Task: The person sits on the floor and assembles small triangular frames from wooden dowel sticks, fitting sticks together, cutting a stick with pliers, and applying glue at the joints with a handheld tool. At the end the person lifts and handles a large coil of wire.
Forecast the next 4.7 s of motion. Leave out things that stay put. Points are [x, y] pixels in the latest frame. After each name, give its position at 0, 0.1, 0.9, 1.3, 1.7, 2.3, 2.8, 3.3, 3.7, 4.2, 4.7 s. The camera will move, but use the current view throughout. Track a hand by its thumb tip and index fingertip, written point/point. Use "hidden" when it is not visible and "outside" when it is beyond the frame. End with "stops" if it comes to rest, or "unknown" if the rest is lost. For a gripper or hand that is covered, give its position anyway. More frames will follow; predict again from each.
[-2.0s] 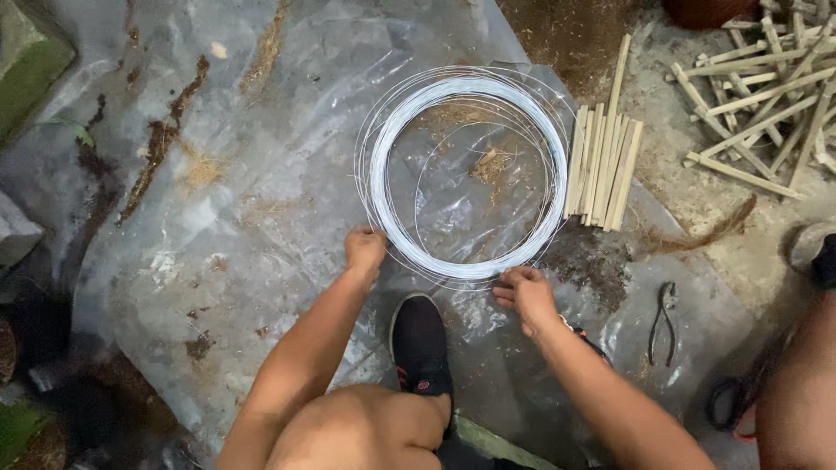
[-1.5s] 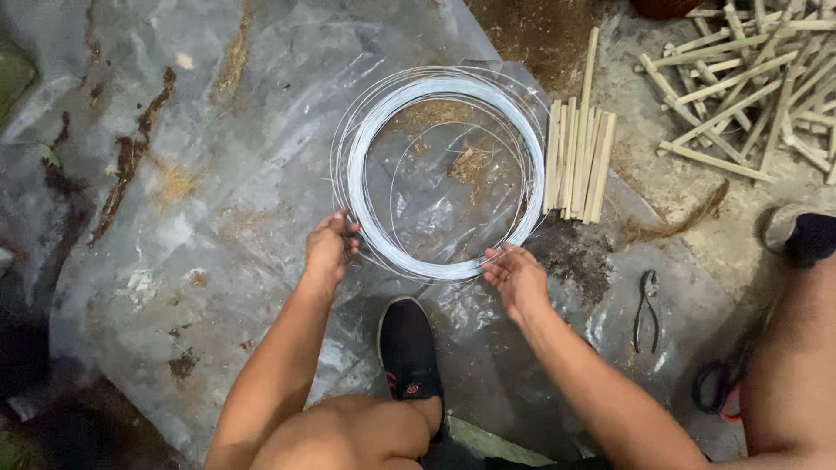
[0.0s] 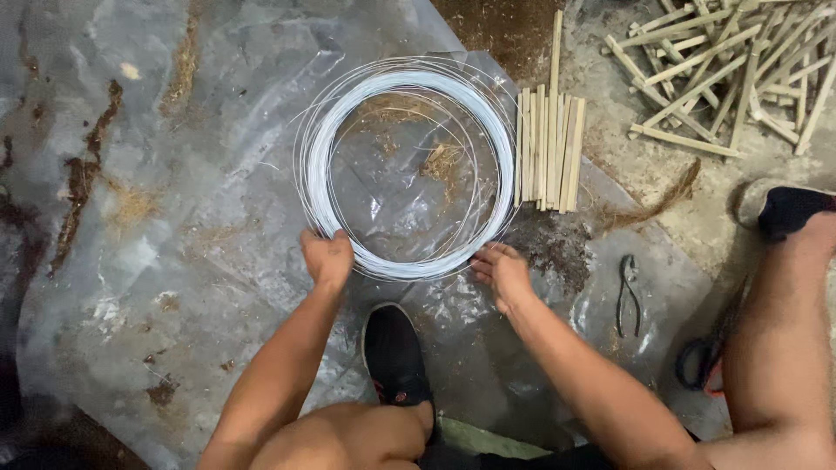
left hand: [340, 234]/[313, 230] [336, 228]/[300, 226] [364, 219]/[354, 211] [336, 180]/[344, 178] [342, 189]/[350, 187] [369, 232]/[367, 218] [321, 220]/[299, 219] [316, 200]/[306, 196] [280, 167]/[281, 158] [302, 179]/[267, 165] [317, 188]/[320, 180]
right hand: [484, 250]/[485, 245] [478, 255]/[478, 251] [480, 257]/[478, 253] [483, 256]/[480, 253] [498, 246]/[498, 236] [513, 236]/[515, 226] [518, 238]/[517, 228] [523, 237]/[524, 229] [518, 241]/[517, 233] [529, 231]/[524, 221] [524, 239]/[525, 231]

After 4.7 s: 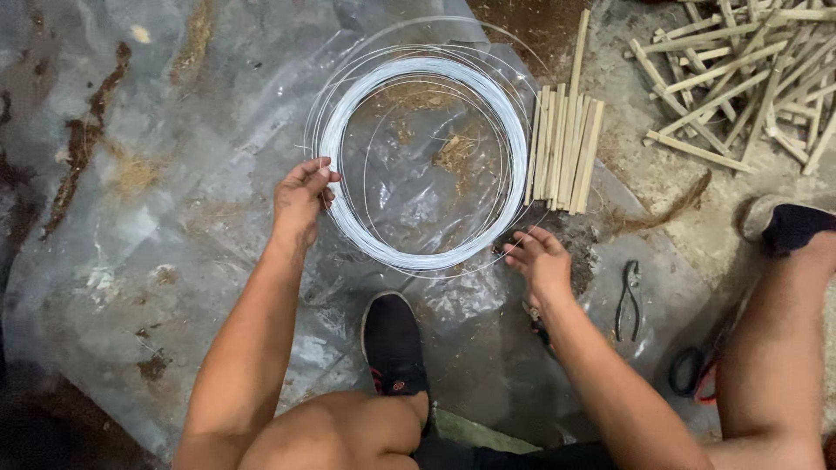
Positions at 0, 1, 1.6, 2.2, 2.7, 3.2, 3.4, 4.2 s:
left hand: [325, 171]/[328, 163] [328, 170]/[327, 151] [326, 171]/[318, 142] [306, 194]/[317, 197] [332, 224]/[349, 233] [350, 229]/[315, 225] [408, 261]/[399, 222] [429, 259]/[435, 248]
right hand: [528, 238]/[530, 230] [536, 232]/[533, 225] [533, 232]/[532, 225] [519, 213]/[517, 211] [519, 218]/[516, 214] [487, 263]/[482, 260] [477, 255]/[471, 254] [534, 207]/[496, 209]

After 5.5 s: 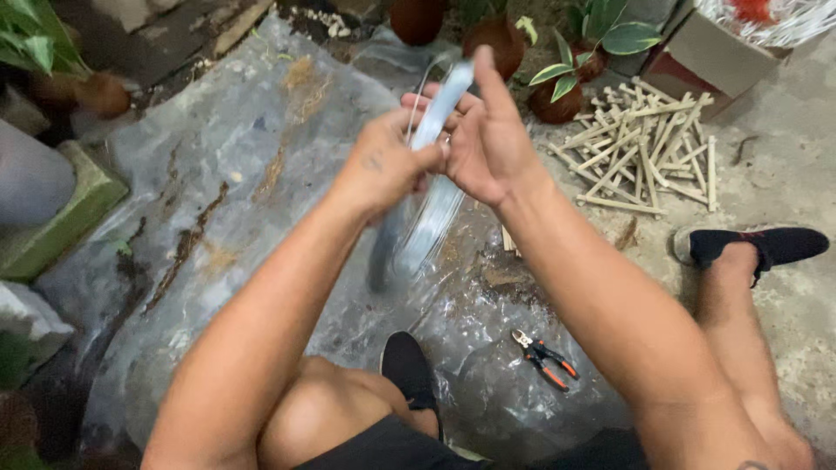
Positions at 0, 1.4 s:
left hand: [443, 144]/[441, 130] [447, 102]/[419, 92]
right hand: [497, 66]/[431, 95] [550, 258]/[479, 253]

